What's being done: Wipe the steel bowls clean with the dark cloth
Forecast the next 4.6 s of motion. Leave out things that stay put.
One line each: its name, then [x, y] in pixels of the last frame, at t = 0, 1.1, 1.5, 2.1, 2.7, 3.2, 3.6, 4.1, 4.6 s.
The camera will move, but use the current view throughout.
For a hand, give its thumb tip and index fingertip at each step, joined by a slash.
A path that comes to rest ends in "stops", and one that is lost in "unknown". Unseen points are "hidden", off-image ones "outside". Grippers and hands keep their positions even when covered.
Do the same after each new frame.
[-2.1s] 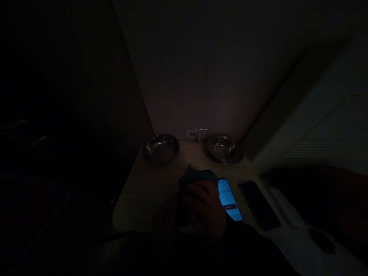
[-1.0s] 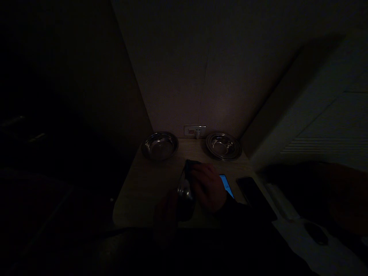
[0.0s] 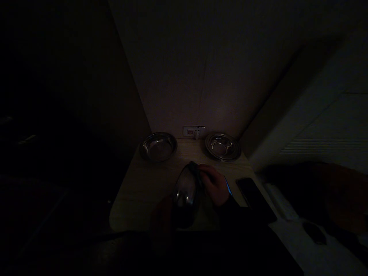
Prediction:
steel bowl: [186, 197] [187, 188] [186, 188] [186, 192] [188, 192] [185, 189] [185, 192] [185, 189] [186, 194]
dark cloth: [196, 173] [200, 181] [202, 180] [199, 174] [197, 172] [196, 169] [195, 170] [192, 164] [191, 167]
left hand: [172, 200]/[175, 199] [174, 193]/[177, 192] [176, 193]/[182, 196] [179, 194]/[184, 196] [179, 192]/[186, 197] [177, 191]/[183, 195] [176, 193]/[183, 195] [174, 193]/[179, 196] [172, 193]/[176, 194]
right hand: [201, 172]/[196, 168] [205, 183]/[201, 176] [198, 194]/[192, 185] [196, 190]/[189, 183] [198, 192]/[190, 185] [190, 195]/[183, 189] [191, 188]/[182, 182] [192, 178]/[184, 175] [195, 168]/[189, 165]

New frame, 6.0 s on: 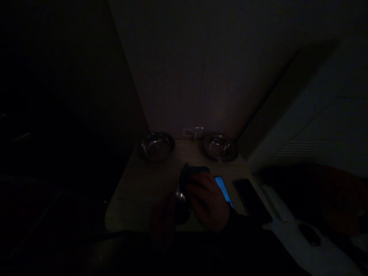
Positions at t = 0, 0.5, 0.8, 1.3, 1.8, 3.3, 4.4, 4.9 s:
steel bowl: [182, 196] [180, 196] [179, 193] [179, 192] [180, 187] [178, 193] [179, 192] [180, 190]
dark cloth: [193, 172] [193, 172] [192, 175] [194, 179] [195, 184] [190, 171] [193, 180] [192, 181]
left hand: [173, 193]/[176, 195] [174, 192]/[178, 194] [171, 192]/[175, 194] [162, 191]/[167, 192] [171, 193]/[174, 195] [172, 196]/[172, 189] [163, 201]/[167, 197] [166, 202]/[169, 199]
right hand: [192, 186]/[184, 182] [186, 186]/[178, 181] [183, 191]/[175, 185] [199, 175]/[195, 170] [193, 200]/[188, 190] [183, 183]/[175, 178] [200, 175]/[196, 170] [199, 182]/[194, 175]

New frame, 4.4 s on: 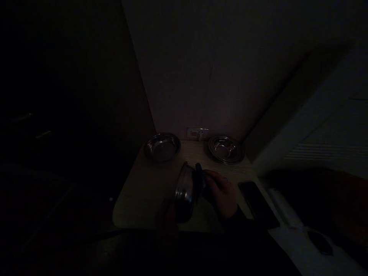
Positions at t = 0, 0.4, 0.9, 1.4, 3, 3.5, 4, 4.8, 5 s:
dark cloth: [199, 181] [198, 182] [200, 184] [198, 179] [189, 165] [193, 176] [192, 168] [196, 182] [194, 170]
left hand: [168, 201]/[173, 197] [172, 202]/[174, 200] [175, 207]/[173, 199] [176, 201]/[175, 195] unknown
right hand: [206, 176]/[202, 172] [204, 184]/[200, 177] [196, 208]/[188, 199] [192, 193]/[183, 186] [187, 187]/[179, 183] [184, 190]/[177, 184] [196, 169]/[191, 166] [195, 194]/[189, 187] [196, 188]/[189, 181]

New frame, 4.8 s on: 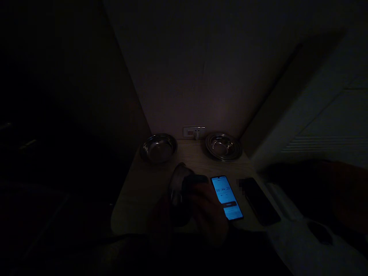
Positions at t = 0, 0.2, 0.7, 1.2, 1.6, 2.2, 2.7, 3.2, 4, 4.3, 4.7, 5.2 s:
steel bowl: [180, 194] [181, 194] [183, 194] [181, 192] [179, 198] [183, 196] [182, 202] [181, 200] [182, 197] [181, 200] [181, 198] [180, 195]
dark cloth: [194, 183] [190, 171] [188, 168] [191, 171] [189, 174] [197, 184] [194, 177] [192, 177] [185, 167] [193, 176] [197, 179] [198, 182]
left hand: [166, 194]/[173, 199] [166, 194]/[174, 199] [170, 196]/[173, 197] [168, 197]/[174, 198] [164, 199]/[172, 202] [170, 200]/[170, 198] [174, 199]/[172, 193] [174, 210]/[172, 203] [171, 201]/[170, 191] [166, 207]/[165, 196] [167, 215]/[164, 205] [169, 200]/[166, 192]
right hand: [193, 196]/[186, 189] [193, 189]/[186, 183] [192, 189]/[183, 185] [190, 193]/[181, 190] [195, 176]/[189, 173] [196, 200]/[188, 194] [190, 186]/[182, 184] [186, 195]/[178, 192] [189, 176]/[182, 175] [198, 174]/[195, 170] [204, 176]/[200, 173] [205, 179]/[201, 175]

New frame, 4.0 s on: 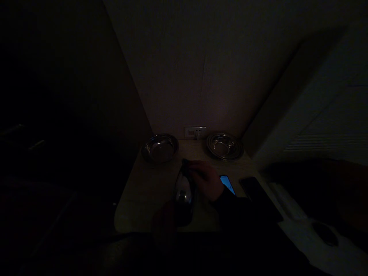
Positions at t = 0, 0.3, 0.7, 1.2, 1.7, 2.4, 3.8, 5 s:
steel bowl: [183, 196] [182, 198] [182, 197] [181, 194] [179, 190] [182, 193] [184, 197] [186, 194]
dark cloth: [186, 166] [195, 175] [199, 178] [200, 181] [196, 180] [199, 176] [191, 168] [190, 166]
left hand: [173, 199]/[172, 190] [167, 205]/[167, 195] [169, 213]/[166, 203] [171, 199]/[168, 191] [169, 199]/[174, 201] [172, 201]/[174, 200] [175, 199]/[174, 192] [178, 199]/[176, 190]
right hand: [190, 175]/[184, 174] [200, 173]/[196, 169] [205, 175]/[201, 172] [207, 178]/[203, 174] [192, 197]/[186, 189] [193, 194]/[185, 189] [193, 173]/[186, 171] [192, 188]/[184, 184]

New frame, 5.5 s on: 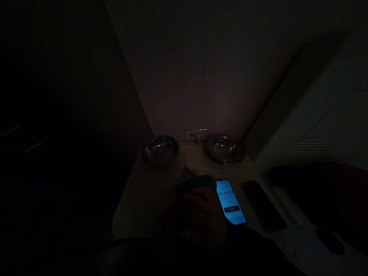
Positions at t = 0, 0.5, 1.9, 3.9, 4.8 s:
dark cloth: [197, 184] [190, 170] [195, 181] [190, 172] [190, 175]
right hand: [185, 198]/[177, 193] [188, 188]/[181, 185] [194, 197]/[187, 190] [188, 195]/[179, 189] [189, 192]/[179, 188]

